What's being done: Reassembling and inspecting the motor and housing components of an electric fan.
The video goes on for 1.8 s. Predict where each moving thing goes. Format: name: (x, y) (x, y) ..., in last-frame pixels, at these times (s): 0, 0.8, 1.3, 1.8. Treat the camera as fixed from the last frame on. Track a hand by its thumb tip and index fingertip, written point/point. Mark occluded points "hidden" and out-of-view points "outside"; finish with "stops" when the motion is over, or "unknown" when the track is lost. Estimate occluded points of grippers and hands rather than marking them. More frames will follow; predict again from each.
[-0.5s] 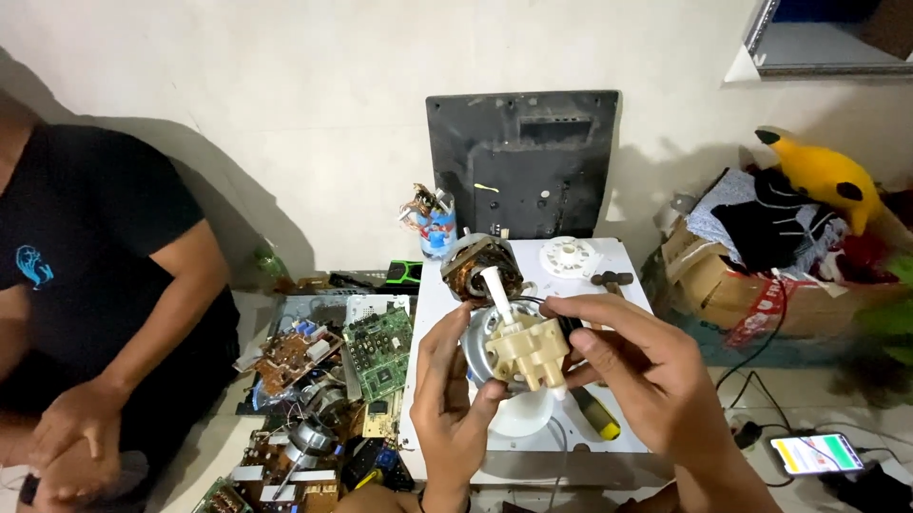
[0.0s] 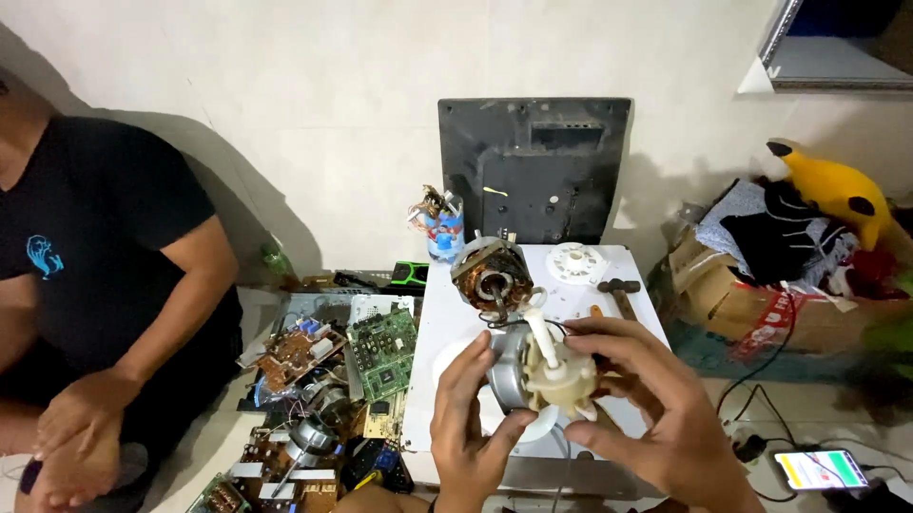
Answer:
fan motor rear housing with cream gearbox: (542, 370) (532, 378) (527, 393) (542, 400)
left hand: (539, 415)/(493, 356) (527, 413)/(510, 395) (514, 410)/(504, 381) (527, 427)/(511, 411)
right hand: (569, 440)/(567, 350) (559, 431)/(581, 358) (535, 437)/(582, 379) (534, 451)/(574, 352)

